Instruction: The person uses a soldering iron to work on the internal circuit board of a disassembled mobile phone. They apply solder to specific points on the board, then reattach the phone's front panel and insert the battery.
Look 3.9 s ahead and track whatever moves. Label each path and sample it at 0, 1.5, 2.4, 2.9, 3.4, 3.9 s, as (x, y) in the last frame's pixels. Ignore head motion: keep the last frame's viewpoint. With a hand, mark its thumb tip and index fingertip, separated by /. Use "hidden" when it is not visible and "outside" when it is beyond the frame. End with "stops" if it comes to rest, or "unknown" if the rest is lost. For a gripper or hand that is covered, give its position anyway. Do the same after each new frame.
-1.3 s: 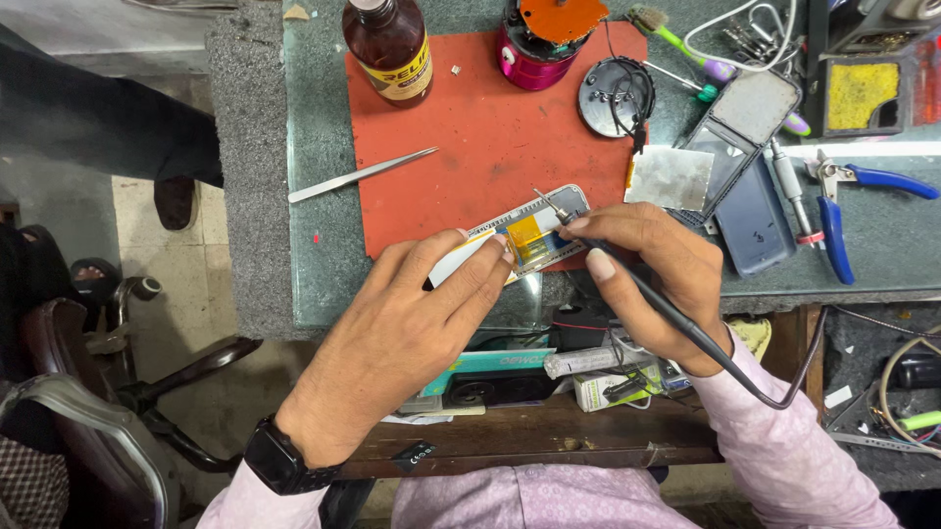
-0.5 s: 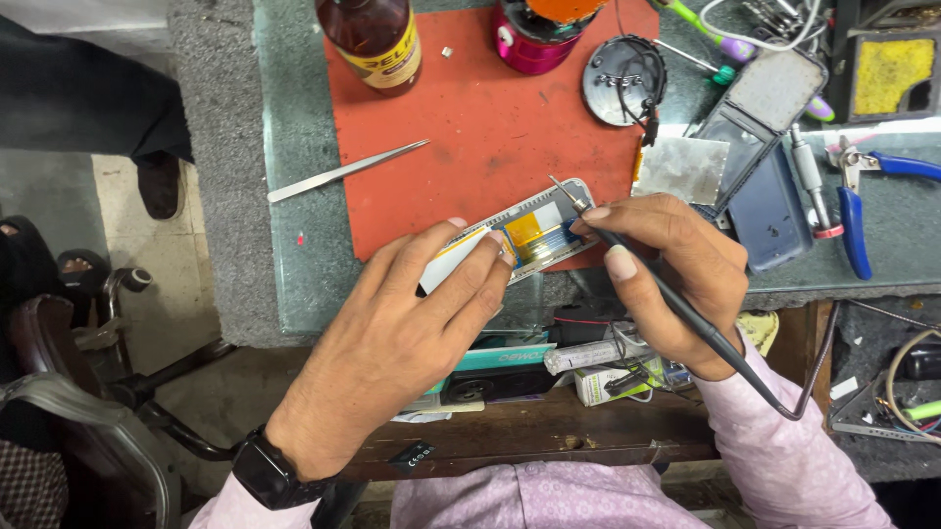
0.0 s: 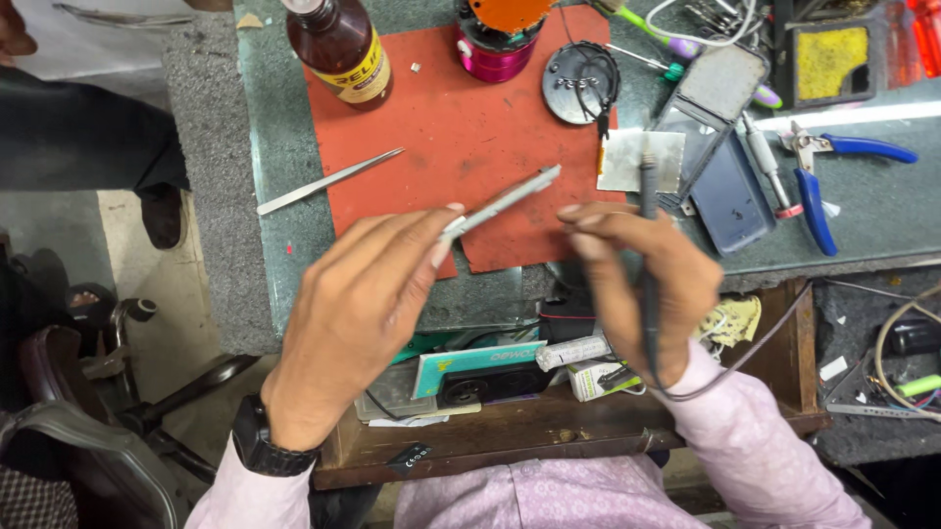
black soldering iron: (648, 257) (648, 260) (564, 246) (532, 226) (523, 233) (538, 235)
opened phone body with blue circuit board: (493, 209) (487, 169) (459, 193) (473, 238) (470, 241) (469, 231)
white-backed LCD screen: (448, 231) hidden (420, 238) (421, 254) (412, 246) (412, 241)
left hand: (440, 255)/(444, 211) (421, 261)/(453, 192) (440, 289)/(440, 238) (436, 296)/(436, 241) (420, 296)/(449, 247) (415, 294)/(448, 247)
right hand: (580, 218)/(594, 214) (595, 230)/(634, 219) (535, 242)/(525, 226) (517, 271)/(502, 226) (510, 271)/(491, 236) (505, 271)/(503, 233)

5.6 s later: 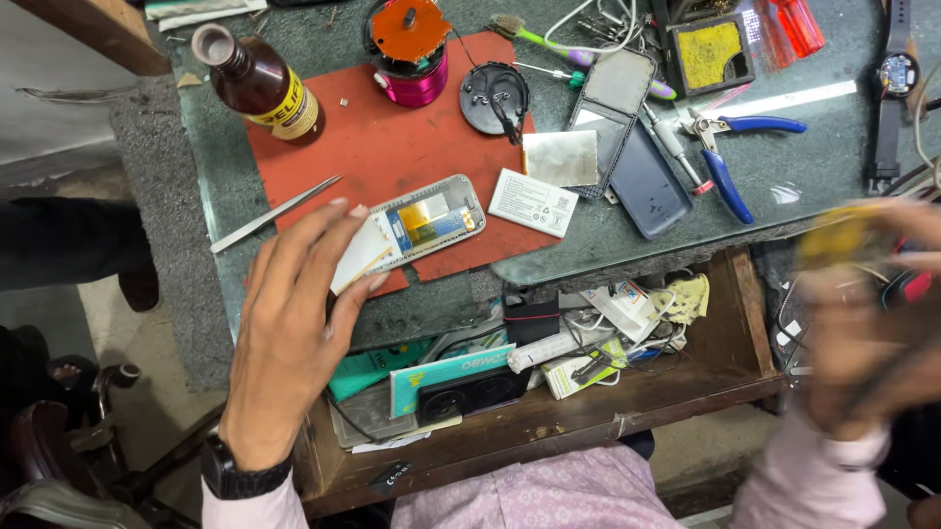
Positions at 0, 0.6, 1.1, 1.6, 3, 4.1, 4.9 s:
black soldering iron: hidden (585, 307) (604, 341) (566, 353) (484, 250) (532, 311) (517, 304)
opened phone body with blue circuit board: (409, 229) (406, 232) (406, 232) (406, 232) (402, 238) (409, 243) (412, 248)
white-backed LCD screen: (363, 253) (342, 249) (342, 249) (342, 249) (350, 261) (372, 278) (378, 287)
round yellow flux tin: hidden (510, 304) (464, 298) (464, 300) (366, 156) stops
left hand: (379, 282)/(361, 212) (467, 308)/(494, 263) (431, 317)/(452, 258) (427, 320)/(451, 266) (377, 299)/(341, 235) (390, 315)/(387, 265) (400, 319)/(381, 266)

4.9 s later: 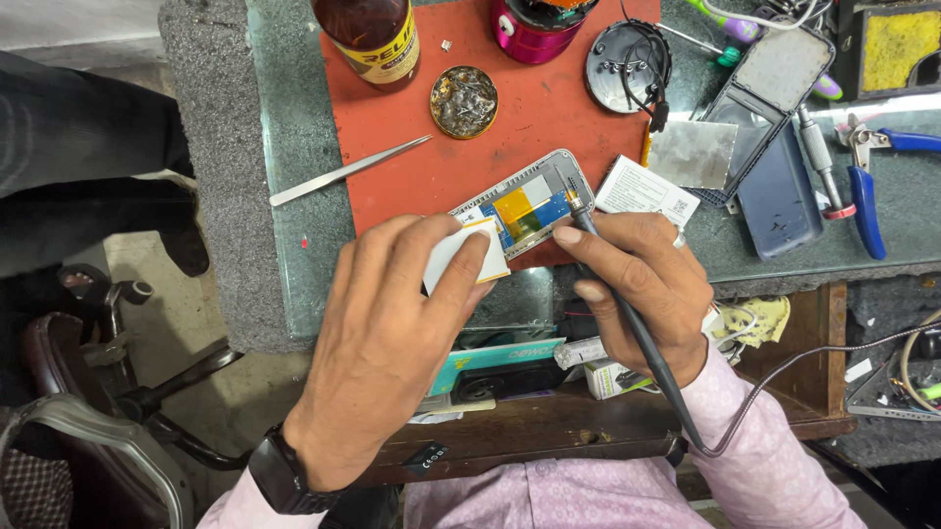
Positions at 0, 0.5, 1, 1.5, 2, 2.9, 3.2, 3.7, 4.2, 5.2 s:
black soldering iron: (625, 304) (718, 334) (809, 167) (881, 338) (736, 375) (699, 358) (700, 358) (822, 158) (742, 318) (642, 301)
white-backed LCD screen: (465, 256) (496, 276) (544, 296) (575, 271) (563, 311) (574, 342) (572, 339) (505, 294) (438, 247) (449, 241)
silver-backed LCD screen: (691, 153) (691, 153) (706, 147) (675, 262) (598, 339) (602, 354) (601, 351) (748, 129) (746, 119) (746, 119)
left hand: (485, 296)/(478, 234) (511, 307)/(482, 224) (518, 299)/(547, 225) (581, 324)/(552, 183) (572, 366)/(567, 195) (578, 367)/(575, 203) (575, 358)/(578, 208) (522, 331)/(497, 277) (468, 287)/(477, 239) (469, 289)/(492, 245)
right hand: (570, 274)/(569, 231) (676, 245)/(667, 231) (716, 167)/(773, 123) (747, 253)/(818, 245) (593, 416)/(680, 353) (578, 405)/(649, 352) (580, 404)/(654, 352) (707, 177)/(799, 101) (700, 293)/(703, 239) (603, 269)/(587, 224)

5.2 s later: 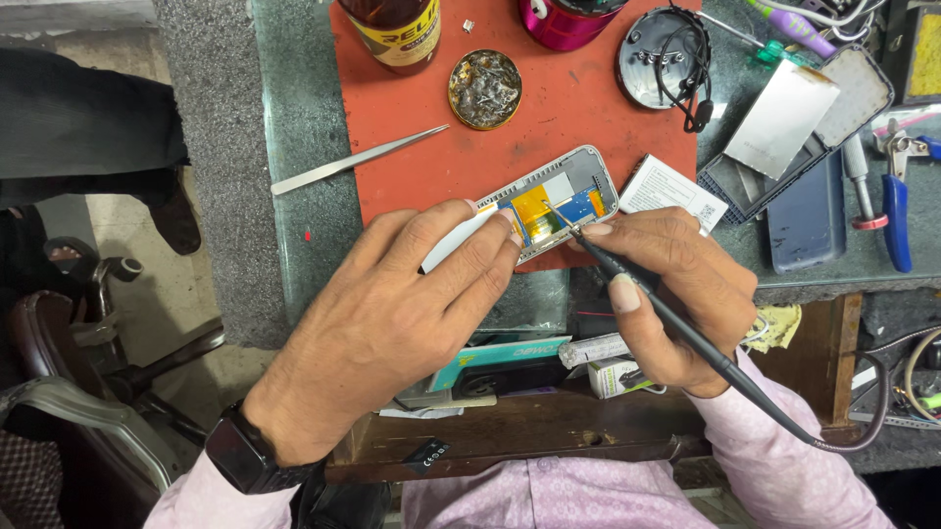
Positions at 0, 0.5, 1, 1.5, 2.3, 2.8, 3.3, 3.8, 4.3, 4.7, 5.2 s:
right hand: (621, 273)/(605, 224) (615, 272)/(602, 224) (611, 272)/(597, 226) (614, 273)/(599, 226) (608, 271)/(592, 224) (612, 273)/(593, 227) (612, 270)/(595, 223) (609, 273)/(591, 227) (597, 272)/(588, 230) stops

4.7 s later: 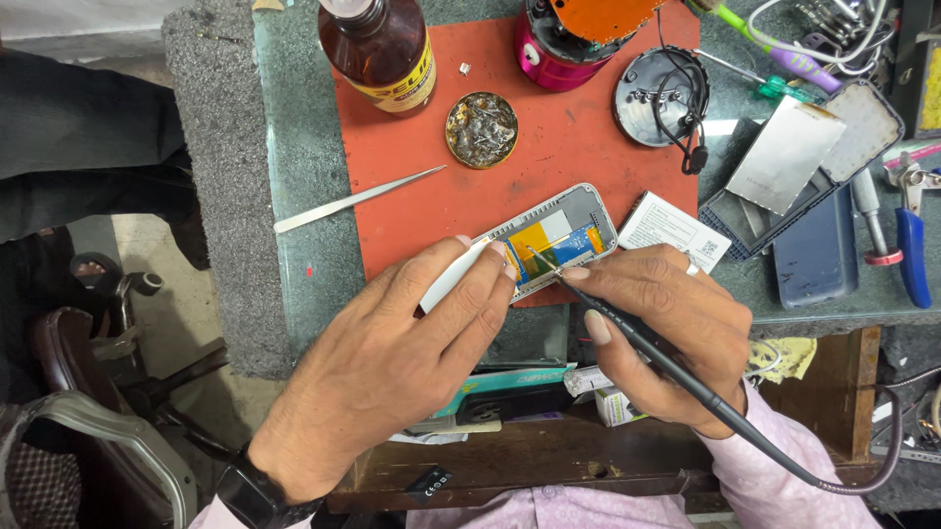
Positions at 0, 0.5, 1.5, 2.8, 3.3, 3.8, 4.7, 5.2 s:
right hand: (593, 311)/(584, 270) (591, 311)/(582, 270) (588, 312)/(578, 274) (588, 312)/(582, 274) (588, 314)/(578, 277) (581, 312)/(573, 276) (570, 305)/(557, 273) (568, 306)/(557, 275)

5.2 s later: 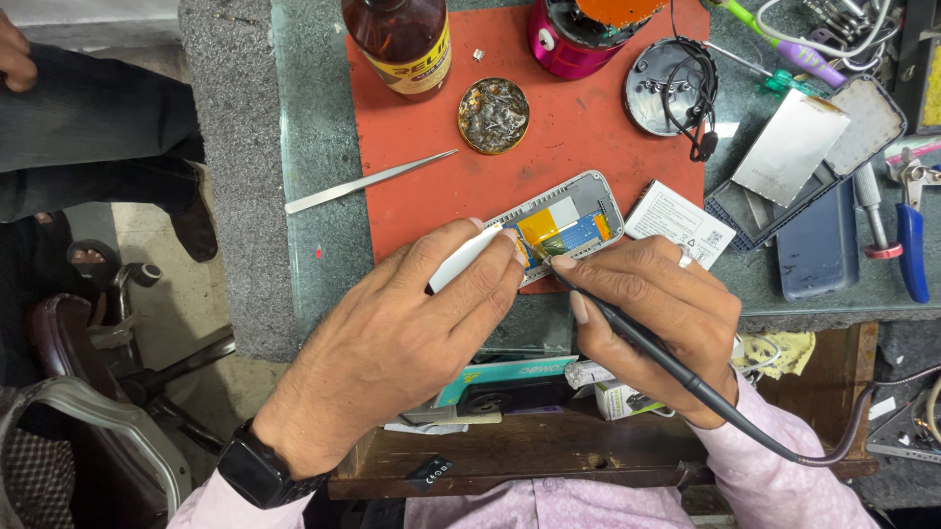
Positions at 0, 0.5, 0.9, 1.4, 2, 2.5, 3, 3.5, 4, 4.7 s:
black soldering iron: (640, 335) (640, 336) (641, 338) (644, 338) (644, 340) (646, 341) (674, 340) (706, 353) (723, 354) (712, 330)
opened phone body with blue circuit board: (534, 234) (533, 233) (534, 233) (535, 232) (536, 230) (537, 230) (540, 233) (555, 239) stops
white-backed LCD screen: (463, 257) (464, 256) (463, 257) (466, 256) (469, 253) (470, 253) (481, 256) (549, 290) stops
round yellow flux tin: (493, 115) (493, 115) (493, 115) (493, 115) (493, 115) (493, 115) (493, 115) (493, 115) (516, 113) (603, 229)
left hand: (484, 309)/(509, 260) (483, 308)/(508, 259) (484, 309)/(508, 261) (483, 309)/(508, 261) (483, 309)/(511, 258) (484, 308)/(512, 258) (479, 307)/(514, 257) (508, 205)/(474, 128) (549, 152)/(518, 77) (612, 272)/(611, 206)
right hand: (576, 292)/(566, 260) (577, 294)/(567, 261) (578, 295)/(567, 262) (584, 297)/(569, 267) (584, 306)/(570, 270) (585, 305)/(574, 274) (619, 306)/(608, 276) (652, 298)/(656, 275) (680, 288)/(684, 270) (654, 278)/(668, 248)

